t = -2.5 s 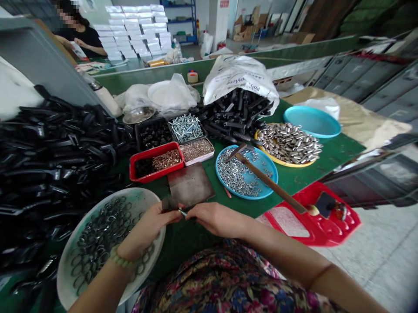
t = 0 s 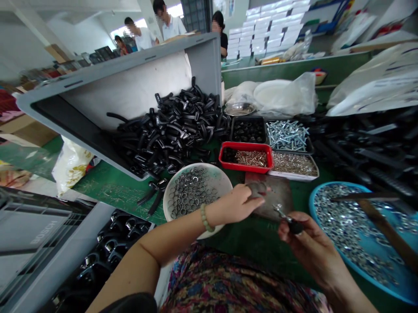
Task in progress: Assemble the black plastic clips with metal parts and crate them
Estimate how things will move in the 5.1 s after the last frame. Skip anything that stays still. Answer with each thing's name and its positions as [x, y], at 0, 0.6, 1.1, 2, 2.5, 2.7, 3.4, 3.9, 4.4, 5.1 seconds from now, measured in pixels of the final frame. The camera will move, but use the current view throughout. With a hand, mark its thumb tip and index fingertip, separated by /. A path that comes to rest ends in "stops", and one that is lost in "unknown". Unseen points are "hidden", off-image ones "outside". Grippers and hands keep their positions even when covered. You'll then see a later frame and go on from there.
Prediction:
black plastic plunger with metal screw: [289, 222] [266, 211] [271, 207] [274, 214] [291, 231] [285, 227] hidden hidden hidden hidden
black plastic clip body with handle: hidden hidden hidden [259, 203] [273, 215] [268, 211] [270, 198] stops
hammer with wooden handle: [392, 235] [392, 235] [392, 235] [392, 235] [392, 235] [392, 235] [392, 235] [392, 235] [392, 235] [380, 198]
left hand: [269, 208]/[284, 205] [149, 163]/[150, 165] unknown
right hand: [295, 231]/[288, 222] [274, 217]/[272, 210] [284, 225]/[271, 214] [285, 233]/[274, 222] [299, 235]/[289, 216] [294, 229]/[287, 216] [255, 160]/[254, 159] [255, 156]/[254, 156] [277, 188]/[276, 190] [357, 208]/[367, 204]

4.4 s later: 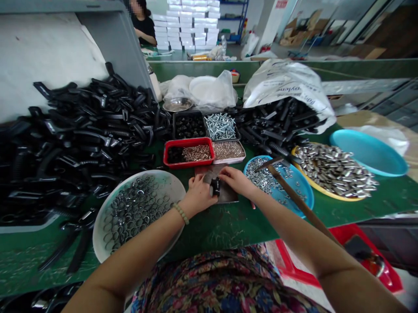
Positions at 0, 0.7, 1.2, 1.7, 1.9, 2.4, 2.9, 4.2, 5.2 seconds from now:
black plastic clip body with handle: [215, 186] [216, 186] [216, 186] [215, 186] [214, 188] [213, 181] [215, 177] [219, 185] [227, 185]
hammer with wooden handle: [294, 197] [275, 167] [268, 169] [226, 176] [253, 171] [305, 202] stops
left hand: [215, 195]/[215, 181] [215, 196]/[214, 181] [216, 196]/[213, 183] [214, 195]/[213, 179] [215, 194]/[217, 182] [216, 168]/[215, 162] [226, 178]/[218, 167] [234, 183]/[220, 167] [245, 188]/[238, 166]
right hand: [220, 176]/[220, 178] [268, 174]/[272, 169] [272, 179]/[274, 176] [232, 183]/[230, 180] [252, 180]/[250, 176] [344, 164]/[340, 161] [337, 150]/[340, 147] [335, 160]/[334, 164] [249, 186]/[247, 182]

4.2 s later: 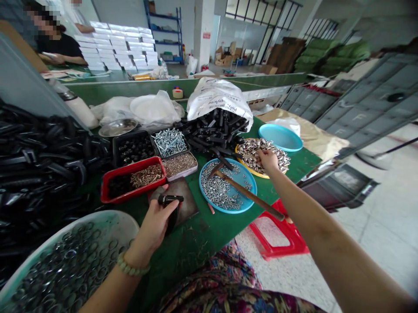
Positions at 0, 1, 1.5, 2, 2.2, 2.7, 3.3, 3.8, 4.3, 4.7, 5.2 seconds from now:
black plastic clip body with handle: [170, 204] [176, 202] [182, 210] [174, 209] [173, 231] [168, 239] [167, 208] [167, 218] [167, 218] [167, 216] [175, 213]
black plastic clip lever: [225, 162] [225, 162] [222, 165] [218, 169] [198, 211] [199, 234] [175, 214] [162, 204] [162, 204] [169, 200] [178, 198]
hammer with wooden handle: [245, 191] [245, 191] [245, 191] [245, 191] [245, 191] [245, 191] [245, 191] [245, 191] [245, 191] [245, 191] [215, 173]
shiny metal sleeve: hidden [187, 197] [182, 190] [165, 189] [173, 200] [174, 205] [172, 199] [180, 203] stops
left hand: [178, 200]/[166, 187] [188, 202]/[178, 182] [182, 199]/[184, 197] [164, 196]/[165, 200] [173, 207]/[170, 210] [172, 212]/[167, 220] [159, 213]/[161, 203] [139, 173]/[143, 172] [144, 170]/[147, 169] [162, 192]/[165, 188] [168, 203]/[173, 201]
right hand: [259, 151]/[260, 154] [187, 200]/[187, 195] [198, 175]/[195, 170] [210, 166]/[208, 161] [186, 190]/[189, 201] [171, 197]/[177, 211] [152, 176]/[157, 175] [154, 171]/[156, 170] [183, 193]/[183, 195] [184, 201]/[181, 200] [222, 181]/[222, 176]

